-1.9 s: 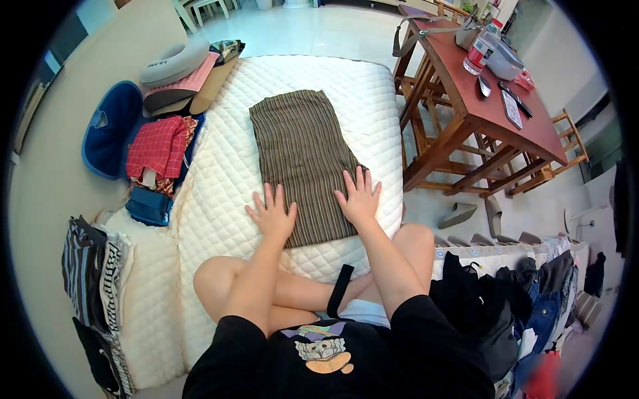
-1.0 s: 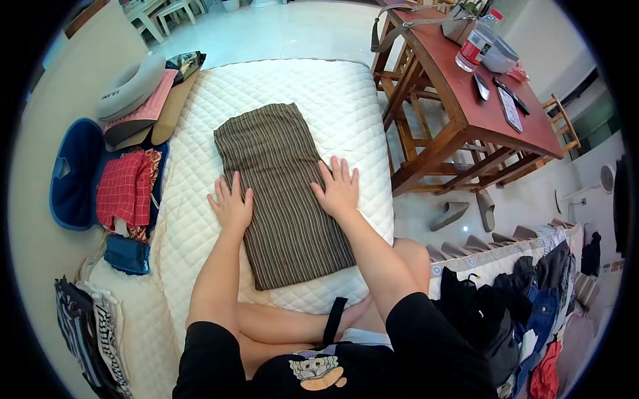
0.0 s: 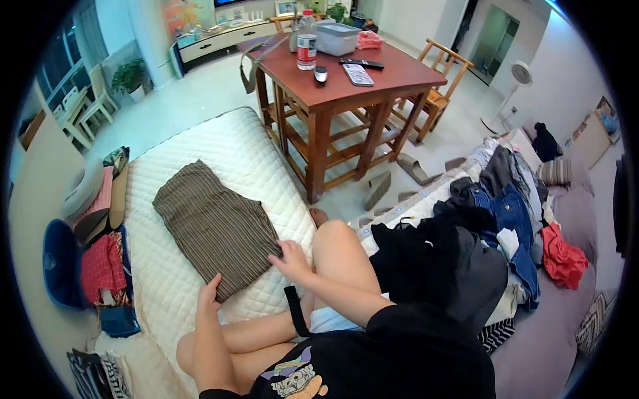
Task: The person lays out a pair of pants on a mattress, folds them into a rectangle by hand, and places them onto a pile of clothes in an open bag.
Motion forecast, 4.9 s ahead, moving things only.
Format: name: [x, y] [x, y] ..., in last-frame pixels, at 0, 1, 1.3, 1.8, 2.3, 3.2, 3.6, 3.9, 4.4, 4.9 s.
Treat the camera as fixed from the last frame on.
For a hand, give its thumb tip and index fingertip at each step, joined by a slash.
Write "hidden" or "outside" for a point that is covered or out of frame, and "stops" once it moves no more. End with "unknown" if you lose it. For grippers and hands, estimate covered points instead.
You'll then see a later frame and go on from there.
brown striped pants: [215, 225] [233, 246] [233, 250] [238, 243] [237, 243] [219, 259] [213, 266] [221, 265] [221, 260] [221, 260]
left hand: [218, 274]/[221, 276] [263, 304]/[260, 297] [250, 299]/[231, 291] [222, 240]/[216, 222] [188, 208]/[179, 211] [163, 290]/[156, 291] [251, 249]/[239, 231] [213, 245]/[204, 230] [173, 256]/[156, 248] [191, 262]/[181, 247]
right hand: [270, 257]/[278, 240] [307, 239]/[298, 237] [307, 242]/[300, 238] [311, 244]/[303, 241] [304, 243]/[300, 241] [273, 193]/[271, 199] [280, 225]/[284, 227] [281, 229]/[282, 230] [278, 224]/[285, 210] [232, 229]/[231, 207]

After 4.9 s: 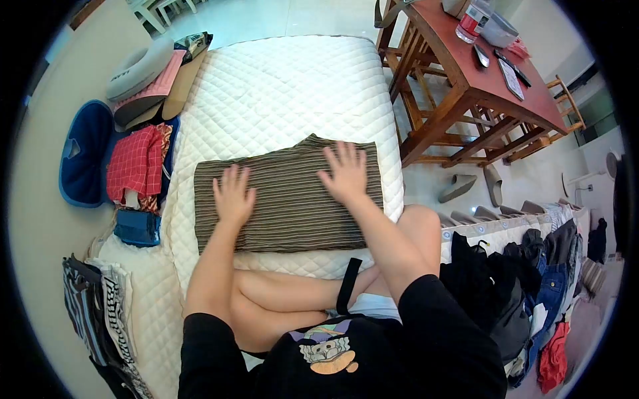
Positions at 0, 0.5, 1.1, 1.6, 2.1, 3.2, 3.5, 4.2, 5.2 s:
brown striped pants: [290, 199] [290, 199] [290, 199] [283, 205] [280, 205] [290, 191] [302, 184] [302, 184] [283, 196]
left hand: [252, 189]/[246, 168] [212, 205]/[193, 187] [226, 262]/[221, 230] [205, 242]/[209, 234] [222, 262]/[217, 235] [189, 163]/[193, 166] [276, 193]/[274, 170] [264, 184]/[251, 158] [220, 215]/[205, 219]
right hand: [320, 171]/[328, 146] [374, 178]/[394, 164] [358, 247]/[366, 211] [386, 247]/[383, 232] [392, 215]/[389, 202] [378, 123]/[376, 128] [269, 197]/[264, 169] [356, 149]/[373, 129] [350, 194]/[369, 166]

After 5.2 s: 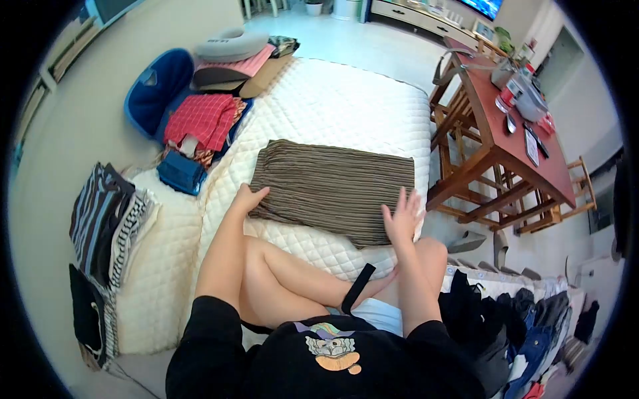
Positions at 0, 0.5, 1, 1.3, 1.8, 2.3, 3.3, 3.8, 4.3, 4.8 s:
brown striped pants: [332, 190] [327, 187] [333, 187] [335, 190] [335, 187] [376, 183] [374, 189] [383, 183] [383, 193] [383, 194]
left hand: [268, 189]/[249, 191] [267, 194]/[264, 193] [267, 193]/[264, 194] [259, 186]/[262, 195] [261, 179]/[264, 182] [379, 206]/[374, 197] [328, 175]/[328, 168] [374, 200]/[370, 180] [381, 209]/[376, 190] [368, 237]/[364, 230]
right hand: [383, 207]/[405, 188] [319, 178]/[329, 157] [405, 187]/[420, 182] [411, 203]/[428, 198] [324, 210]/[335, 189] [375, 172]/[365, 173] [313, 175]/[323, 161] [375, 177]/[375, 165] [405, 198]/[404, 191] [407, 190]/[419, 188]

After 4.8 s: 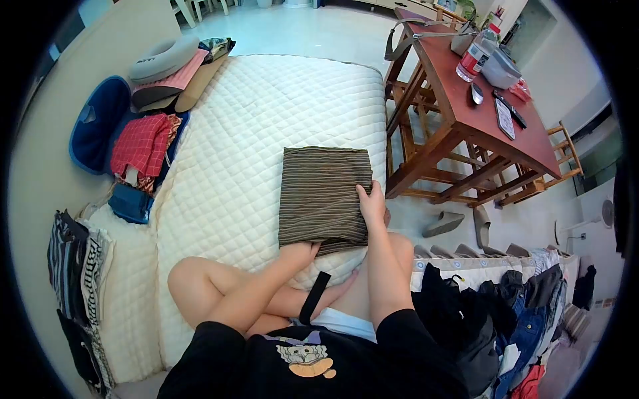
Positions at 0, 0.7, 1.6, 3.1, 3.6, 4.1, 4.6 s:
brown striped pants: [323, 198] [306, 201] [276, 219] [284, 225] [283, 222] stops
left hand: [318, 244]/[314, 235] [261, 199]/[250, 186] [239, 212]/[234, 193] [239, 176]/[242, 177] [238, 171]/[247, 173] stops
right hand: [357, 186]/[372, 180] [328, 225]/[330, 217] [308, 228]/[316, 223] [345, 185]/[346, 185] [332, 183]/[328, 180] [335, 182]/[333, 179] [335, 179]/[329, 176]

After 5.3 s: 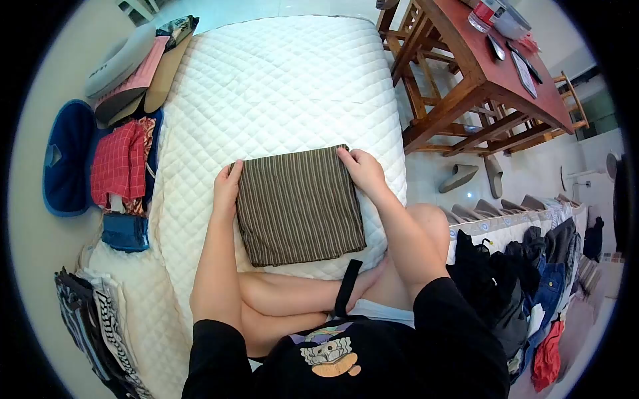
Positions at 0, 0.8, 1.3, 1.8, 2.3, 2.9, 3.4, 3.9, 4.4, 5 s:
brown striped pants: [298, 205] [296, 204] [296, 204] [296, 204] [296, 204] [296, 204] [302, 237] [296, 210] [296, 203] [296, 203]
left hand: [237, 161]/[244, 164] [303, 212]/[289, 185] [265, 227]/[240, 206] [306, 250]/[291, 219] [278, 247]/[250, 221] [291, 256]/[289, 229] [233, 263]/[232, 244] [223, 191]/[220, 186] [284, 213]/[275, 188] [232, 210]/[218, 198]
right hand: [341, 150]/[348, 167] [298, 204]/[306, 174] [349, 208]/[366, 183] [285, 249]/[284, 222] [337, 240]/[354, 209] [331, 254]/[315, 241] [359, 235]/[349, 203] [316, 151]/[321, 146] [266, 222]/[259, 195] [353, 178]/[364, 156]

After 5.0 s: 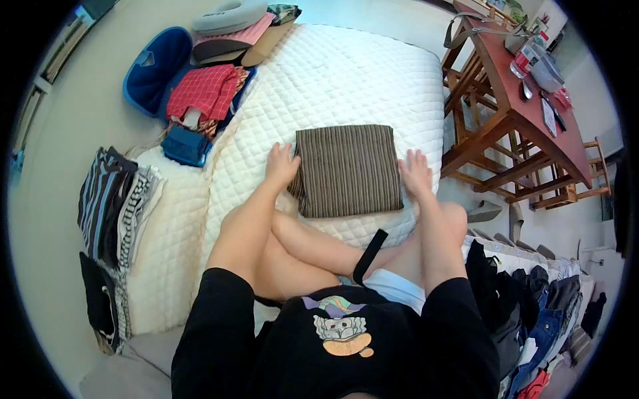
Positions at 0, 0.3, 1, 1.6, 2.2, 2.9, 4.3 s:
brown striped pants: [347, 170] [346, 170] [347, 170] [346, 171] [345, 170] [344, 161] [264, 96]
left hand: [296, 156]/[286, 145] [302, 189]/[296, 192] [312, 199]/[302, 202] [285, 203]/[283, 198] [325, 154]/[313, 133] [311, 132]/[311, 129] [230, 97]/[231, 92]
right hand: [399, 162]/[411, 150] [393, 184]/[396, 180] [393, 194]/[399, 201] [393, 197]/[400, 193] [370, 152]/[382, 133] [381, 135]/[379, 131] [304, 99]/[305, 88]

